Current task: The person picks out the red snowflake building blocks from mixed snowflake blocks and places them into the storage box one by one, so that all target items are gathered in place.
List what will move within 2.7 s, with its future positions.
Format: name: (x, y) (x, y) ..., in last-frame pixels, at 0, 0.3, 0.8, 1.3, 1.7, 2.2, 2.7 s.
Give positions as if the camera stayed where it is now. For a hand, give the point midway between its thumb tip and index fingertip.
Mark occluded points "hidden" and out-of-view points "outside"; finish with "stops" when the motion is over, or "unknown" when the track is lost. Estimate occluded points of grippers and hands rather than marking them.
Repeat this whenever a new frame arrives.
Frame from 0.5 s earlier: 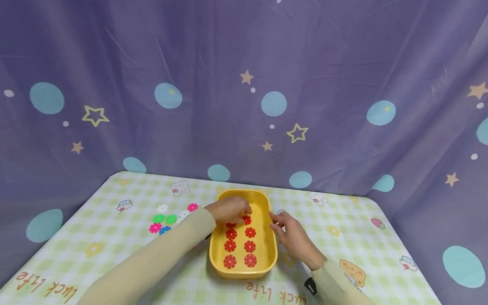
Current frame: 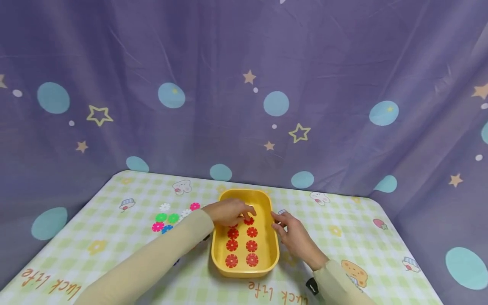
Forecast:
red snowflake block: (174, 255) (174, 255) (174, 255) (174, 258) (190, 228) (235, 212) (247, 210)
left hand: (244, 219) (241, 208) (175, 239) (171, 260) (188, 232) (231, 215) (243, 213)

